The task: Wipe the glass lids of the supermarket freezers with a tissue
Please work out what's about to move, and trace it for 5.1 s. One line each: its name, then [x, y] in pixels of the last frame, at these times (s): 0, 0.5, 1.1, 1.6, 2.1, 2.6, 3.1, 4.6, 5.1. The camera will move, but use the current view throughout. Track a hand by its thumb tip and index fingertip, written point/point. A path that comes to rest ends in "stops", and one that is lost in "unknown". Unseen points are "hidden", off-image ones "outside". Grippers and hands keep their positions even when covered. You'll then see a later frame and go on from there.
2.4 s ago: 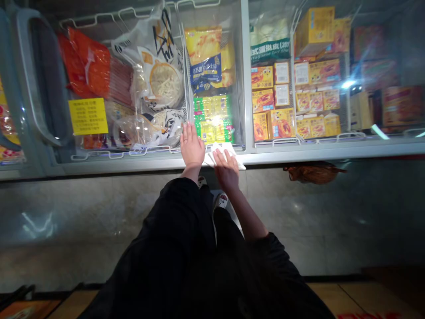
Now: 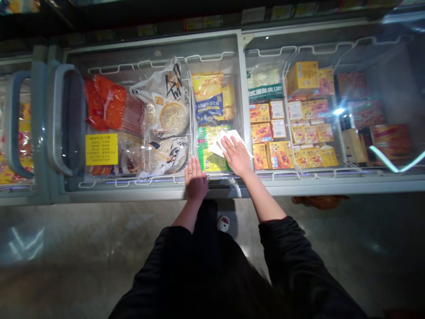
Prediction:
white tissue: [227, 143] [229, 135] [230, 125] [232, 121] [233, 127] [226, 125] [221, 110] [228, 101] [219, 89]
left hand: [202, 171]/[197, 156] [207, 139]/[209, 124] [207, 132]/[209, 120] [208, 132]/[208, 120] [208, 133]/[209, 121] [208, 134]/[209, 121] [208, 135]/[211, 117] [205, 103]/[207, 89] [205, 102]/[207, 96]
right hand: [225, 152]/[221, 140] [225, 145]/[224, 133] [225, 135]/[224, 123] [228, 129]/[228, 118] [230, 134]/[229, 122] [224, 134]/[221, 123] [218, 119]/[216, 107] [224, 109]/[222, 100] [216, 96]/[215, 88]

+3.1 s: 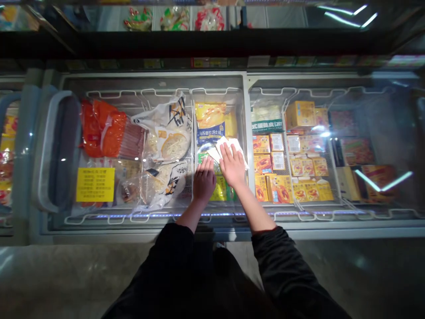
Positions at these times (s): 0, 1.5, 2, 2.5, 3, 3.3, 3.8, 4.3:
white tissue: [226, 150] [233, 141] [225, 128] [224, 118] [230, 110] [228, 119] [234, 109] [235, 100]
left hand: [213, 174]/[216, 157] [210, 141]/[213, 127] [210, 140]/[211, 132] [211, 139]/[213, 130] [211, 139]/[213, 128] [210, 139]/[212, 128] [208, 116]/[212, 102] [210, 111]/[213, 98]
right hand: [222, 159]/[221, 145] [230, 149]/[227, 138] [221, 135]/[220, 126] [219, 127]/[218, 115] [224, 119]/[225, 106] [224, 129]/[221, 117] [228, 119]/[228, 107] [228, 107]/[231, 95]

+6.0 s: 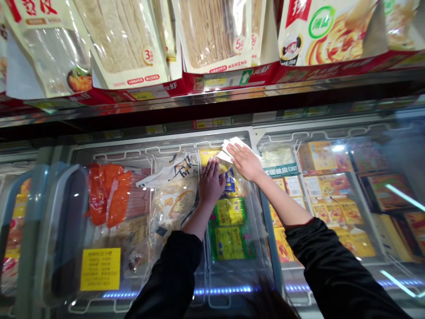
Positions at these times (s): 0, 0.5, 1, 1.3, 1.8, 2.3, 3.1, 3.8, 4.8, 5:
white tissue: [233, 150] [232, 152] [236, 152] [246, 170] [260, 176] [256, 170] [262, 162] [271, 146] [275, 149] [274, 140]
left hand: [223, 174]/[220, 158] [221, 174]/[220, 158] [221, 174]/[220, 160] [220, 174]/[221, 158] [219, 174]/[219, 159] [219, 174]/[218, 160] [225, 176]/[222, 163] [254, 173]/[253, 160] stops
right hand: [231, 158]/[225, 147] [231, 162]/[224, 151] [233, 161]/[230, 148] [241, 180]/[233, 168] [255, 184]/[251, 168] [255, 180]/[248, 167] [264, 170]/[258, 156] [270, 156]/[267, 144] [276, 157]/[272, 146] [269, 148]/[269, 137]

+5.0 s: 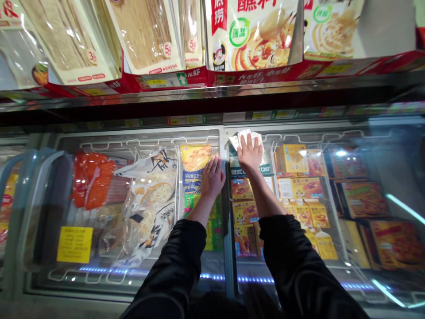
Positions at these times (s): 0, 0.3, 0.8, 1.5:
white tissue: [244, 140] [239, 151] [241, 136] [239, 141]
right hand: [238, 148]/[240, 137] [236, 162]/[232, 152] [238, 144]/[238, 133] [235, 150]/[231, 139]

